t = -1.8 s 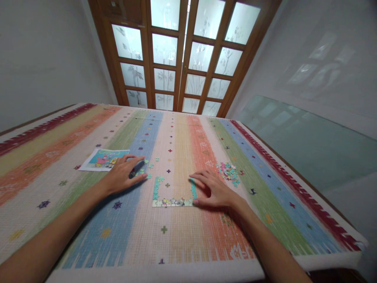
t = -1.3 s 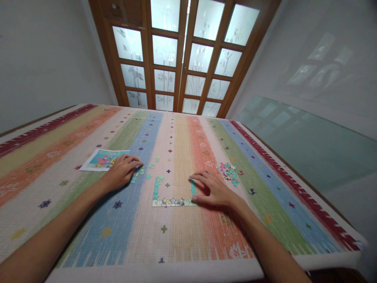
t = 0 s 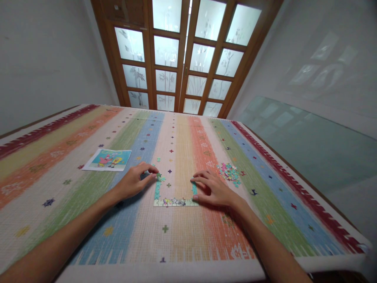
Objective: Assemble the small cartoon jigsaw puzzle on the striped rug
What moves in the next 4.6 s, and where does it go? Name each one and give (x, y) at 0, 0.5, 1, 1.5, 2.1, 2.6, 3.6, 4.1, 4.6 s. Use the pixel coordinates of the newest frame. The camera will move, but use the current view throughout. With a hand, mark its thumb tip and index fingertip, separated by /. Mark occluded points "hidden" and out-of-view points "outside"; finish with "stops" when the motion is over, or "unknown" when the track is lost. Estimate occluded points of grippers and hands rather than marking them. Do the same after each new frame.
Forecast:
small turquoise puzzle piece: (159, 175) (137, 162) hidden hidden hidden hidden hidden hidden hidden
small turquoise puzzle piece: (143, 171) (143, 171) (144, 172) (146, 170) (164, 175) (168, 178) stops
left hand: (155, 175)/(157, 175) (135, 162)/(138, 162) (141, 172)/(143, 170) (145, 171)/(146, 168) (165, 177)/(165, 169) (167, 201)/(174, 186) (162, 200)/(169, 185) (162, 200)/(168, 187) (150, 171)/(152, 162)

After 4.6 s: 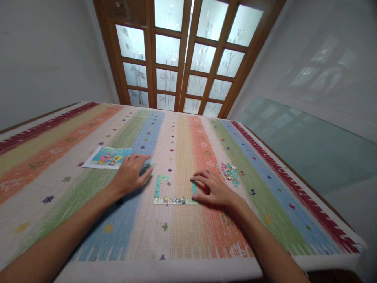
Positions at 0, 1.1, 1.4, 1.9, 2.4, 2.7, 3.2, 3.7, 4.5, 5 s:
small turquoise puzzle piece: hidden (146, 161) (168, 176) (170, 178) (168, 181) (170, 178) stops
left hand: (150, 170)/(152, 161) (144, 163)/(146, 162) (162, 178)/(168, 178) (167, 181)/(172, 180) (166, 187)/(167, 186) (166, 186)/(168, 184) (166, 184)/(168, 183) (166, 185)/(170, 179) (140, 169)/(147, 167) (147, 170)/(150, 165)

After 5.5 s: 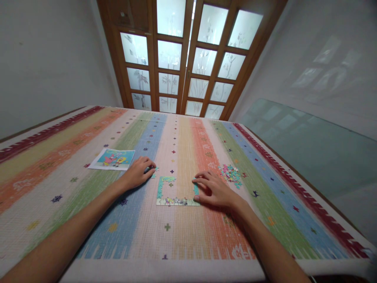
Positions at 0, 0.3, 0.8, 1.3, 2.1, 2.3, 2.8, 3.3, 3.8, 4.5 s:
small turquoise puzzle piece: (157, 168) (159, 170) (174, 188) (173, 189) (181, 185) (183, 183) (184, 183) hidden hidden hidden
small turquoise puzzle piece: hidden hidden hidden hidden (140, 171) (142, 171) (149, 169) (173, 183) (175, 181) (176, 179)
left hand: (154, 170)/(154, 170) (157, 171)/(155, 172) (171, 186)/(173, 189) (139, 168)/(146, 166) (139, 174)/(136, 174) (139, 173)/(141, 172) (148, 169)/(148, 171) (172, 183)/(176, 184) (171, 189)/(175, 185) (173, 190)/(177, 184)
right hand: (195, 199)/(192, 184) (195, 199)/(192, 185) (194, 198)/(191, 185) (190, 199)/(188, 184) (183, 205)/(180, 187) (185, 201)/(182, 183) (186, 198)/(182, 183) (185, 197)/(182, 186) stops

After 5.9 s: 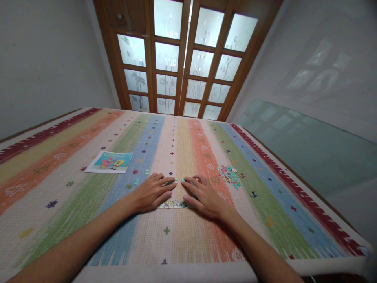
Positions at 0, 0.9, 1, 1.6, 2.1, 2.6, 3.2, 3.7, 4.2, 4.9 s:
left hand: (171, 194)/(178, 187) (172, 195)/(177, 189) (172, 196)/(177, 189) (172, 196)/(178, 189) (172, 196)/(179, 188) (172, 196)/(178, 188) (172, 196)/(178, 188) (171, 194)/(177, 188) (169, 190)/(176, 183) (161, 186)/(167, 176)

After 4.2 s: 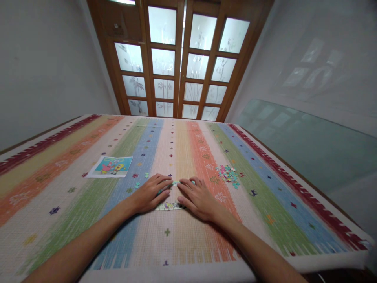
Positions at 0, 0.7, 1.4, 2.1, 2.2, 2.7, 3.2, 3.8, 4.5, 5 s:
small turquoise puzzle piece: hidden hidden (152, 182) (152, 182) (152, 182) (152, 182) (152, 182) (153, 182) (177, 195) (189, 184)
left hand: (169, 192)/(176, 185) (161, 188)/(166, 179) (141, 177)/(145, 175) (133, 188)/(144, 176) (134, 186)/(143, 178) (135, 188)/(146, 181) (145, 188)/(151, 182) (154, 184)/(153, 185) (170, 198)/(178, 193) (145, 193)/(153, 188)
right hand: (178, 199)/(176, 188) (179, 198)/(176, 188) (193, 185)/(188, 178) (198, 180)/(193, 175) (198, 179)/(193, 175) (198, 181)/(193, 178) (197, 181)/(193, 179) (196, 183)/(191, 180) (182, 198)/(177, 194) (191, 186)/(189, 184)

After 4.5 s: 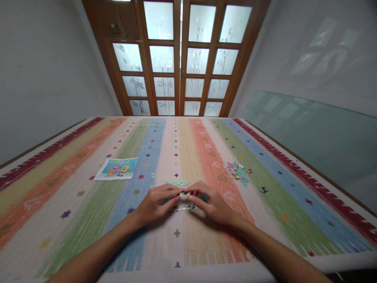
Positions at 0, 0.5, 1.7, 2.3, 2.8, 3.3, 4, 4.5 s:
small turquoise puzzle piece: (184, 195) (196, 183) (193, 188) hidden hidden hidden hidden hidden
small turquoise puzzle piece: (153, 175) hidden (153, 174) (182, 193) (191, 183) stops
left hand: (178, 198)/(186, 193) (152, 194)/(160, 188) (152, 177)/(152, 176) (179, 195)/(177, 195) (176, 190)/(178, 190) (179, 198)/(183, 190) (180, 202)/(185, 192) (180, 201)/(185, 193)
right hand: (190, 198)/(185, 195) (199, 185)/(196, 184) (196, 189)/(194, 190) (187, 200)/(182, 194) (190, 187)/(190, 183) (189, 193)/(188, 186) (189, 196)/(187, 190) (196, 192)/(194, 190)

